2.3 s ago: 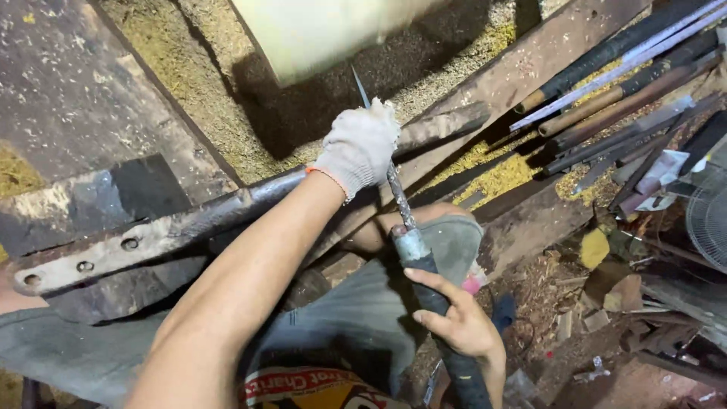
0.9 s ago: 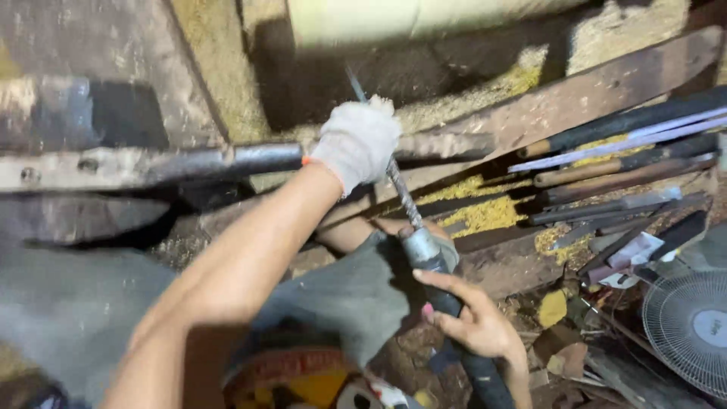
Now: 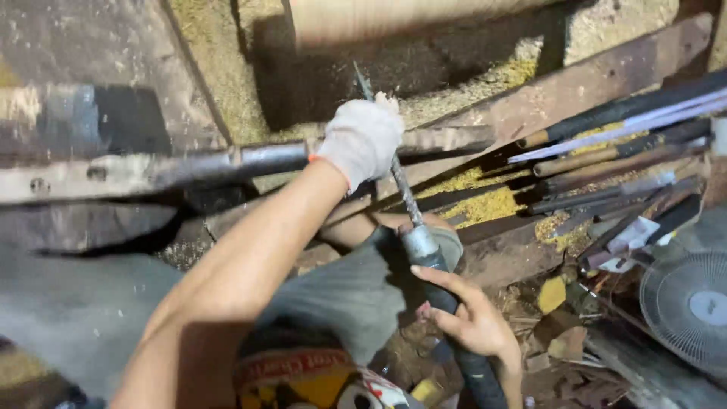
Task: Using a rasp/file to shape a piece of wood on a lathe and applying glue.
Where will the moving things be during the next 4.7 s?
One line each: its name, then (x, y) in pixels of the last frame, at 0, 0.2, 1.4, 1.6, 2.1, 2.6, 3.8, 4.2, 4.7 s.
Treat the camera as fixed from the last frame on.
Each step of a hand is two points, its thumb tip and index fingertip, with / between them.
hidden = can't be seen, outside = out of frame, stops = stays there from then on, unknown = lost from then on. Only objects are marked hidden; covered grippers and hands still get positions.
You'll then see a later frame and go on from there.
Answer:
long-handled turning chisel with black-wrapped grip: (424, 250) (419, 255) (387, 277) (391, 277) (644, 345) (717, 272) (648, 141) stops
pale wooden log with red streaks: (409, 16) (409, 16) (409, 16) (409, 16) (450, 12) outside outside outside outside
left hand: (383, 140)/(377, 125) (385, 143)/(381, 134) (396, 136)/(386, 128) (383, 163)/(392, 130) (389, 33)/outside (372, 29)/outside (359, 185)/(365, 149) (419, 124)/(432, 80) (394, 27)/outside
right hand: (433, 322)/(418, 276) (423, 325)/(411, 280) (378, 343)/(379, 295) (375, 338)/(380, 291) (596, 375)/(634, 348) (657, 288)/(667, 250) unknown

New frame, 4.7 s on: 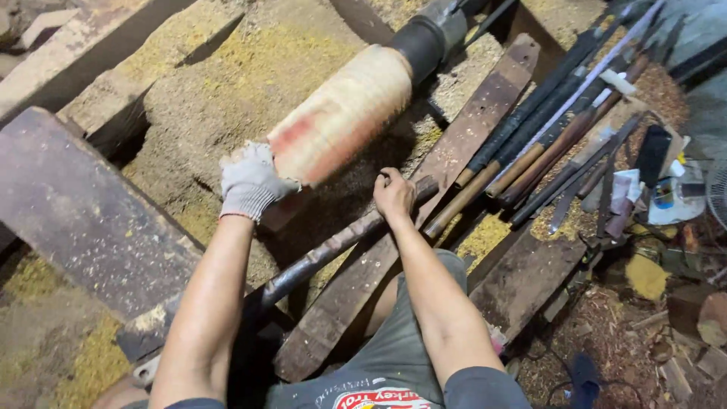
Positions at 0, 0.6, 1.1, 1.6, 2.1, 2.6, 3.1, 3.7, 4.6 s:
pale wooden log with red streaks: (329, 127) (322, 127) (325, 123) (320, 125) (314, 157) (324, 156) (322, 155) (327, 158) (319, 152)
left hand: (305, 184)/(260, 142) (307, 185)/(260, 137) (308, 184)/(261, 139) (304, 180)/(256, 138) (218, 192)/(236, 189) (239, 199)/(265, 192) (237, 198)/(262, 189) (224, 205)/(241, 203) (236, 198)/(252, 194)
right hand: (380, 176)/(383, 170) (382, 177)/(384, 172) (383, 178)/(384, 174) (385, 177)/(387, 172) (419, 93)/(429, 83) (408, 83)/(417, 81) (406, 85)/(417, 84) (431, 119)/(435, 112) (409, 103)/(425, 99)

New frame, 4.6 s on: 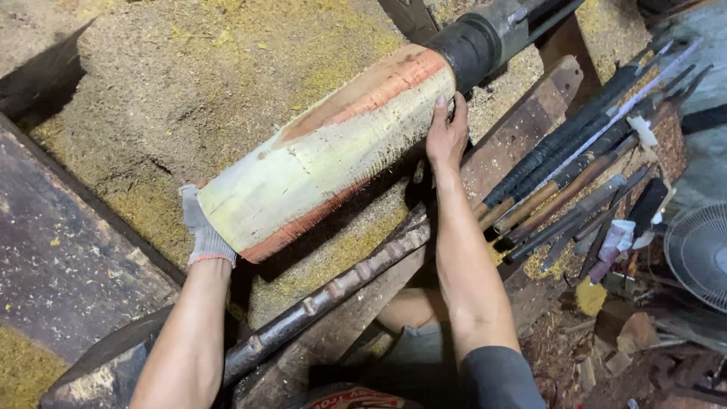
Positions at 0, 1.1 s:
right hand: (444, 98)/(459, 91) (430, 79)/(447, 80)

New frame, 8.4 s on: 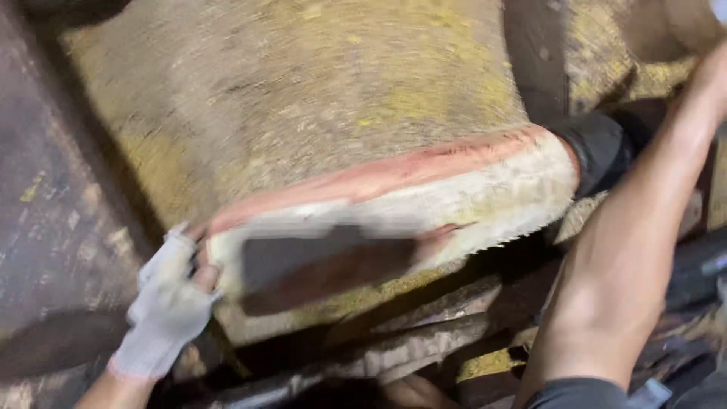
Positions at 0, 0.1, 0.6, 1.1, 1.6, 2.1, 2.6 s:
pale wooden log with red streaks: (392, 216) (376, 216) (350, 185) (236, 241) (318, 199) (307, 207) (256, 255)
left hand: (218, 263)/(205, 223) (235, 243)/(224, 213) (196, 171)/(191, 172) (197, 169)/(196, 164) (197, 162)/(191, 166) stops
right hand: (691, 43)/(705, 28) (623, 34)/(643, 15) (286, 110)/(303, 117) (295, 159)/(297, 150) (310, 97)/(334, 99) (340, 123)/(342, 120) (366, 224)/(355, 195)

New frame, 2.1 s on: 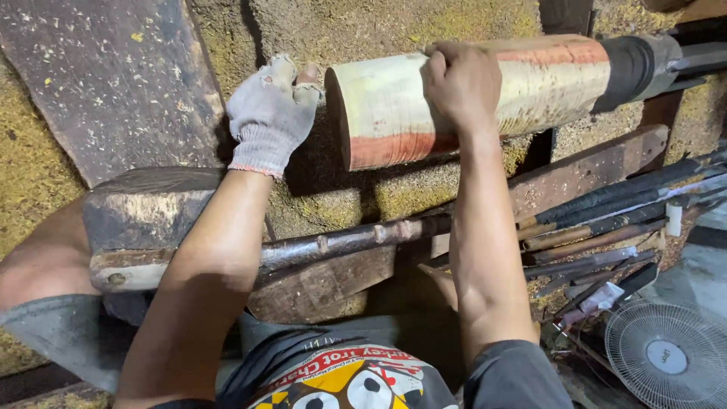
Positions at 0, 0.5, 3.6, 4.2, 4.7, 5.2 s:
long-handled turning chisel with black-wrapped grip: (602, 204) (602, 204) (602, 204) (602, 204) (602, 204) (605, 234)
pale wooden log with red streaks: (468, 100) (465, 96) (432, 47) stops
left hand: (311, 72)/(290, 80) (310, 72)/(289, 76) (267, 95)/(248, 101) (289, 72)/(281, 76) (268, 19)/(256, 23) (291, 91)/(231, 40)
right hand: (441, 53)/(432, 55) (458, 146)/(454, 118) unknown

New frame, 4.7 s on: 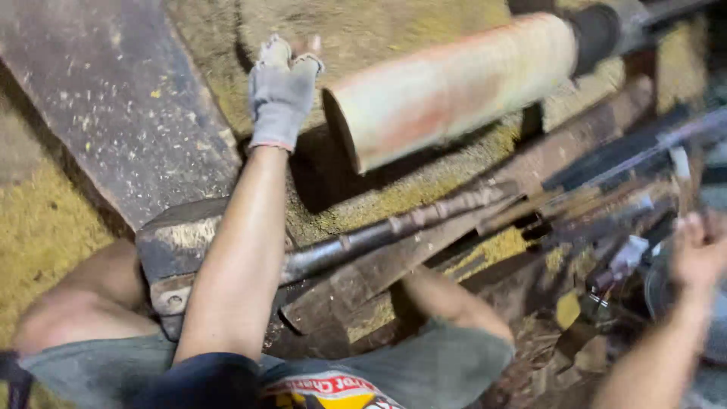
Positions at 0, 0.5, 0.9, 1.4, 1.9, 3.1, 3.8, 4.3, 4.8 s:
long-handled turning chisel with black-wrapped grip: (602, 170) (615, 250) (618, 267) outside outside (418, 355) (409, 343) (422, 339) (431, 336)
left hand: (313, 56)/(300, 58) (331, 117)/(284, 74) (383, 256)/(359, 221) (368, 267)/(346, 235) (409, 269)/(397, 237) (402, 270)/(406, 248) (399, 265)/(405, 246) (398, 261)/(398, 239) (397, 263)/(398, 246)
right hand: (641, 242)/(679, 229) (498, 291)/(501, 283) (502, 237)/(494, 236) (614, 356)/(614, 340) outside/(521, 399) outside/(435, 366) outside/(436, 357) outside/(446, 353) outside/(449, 348)

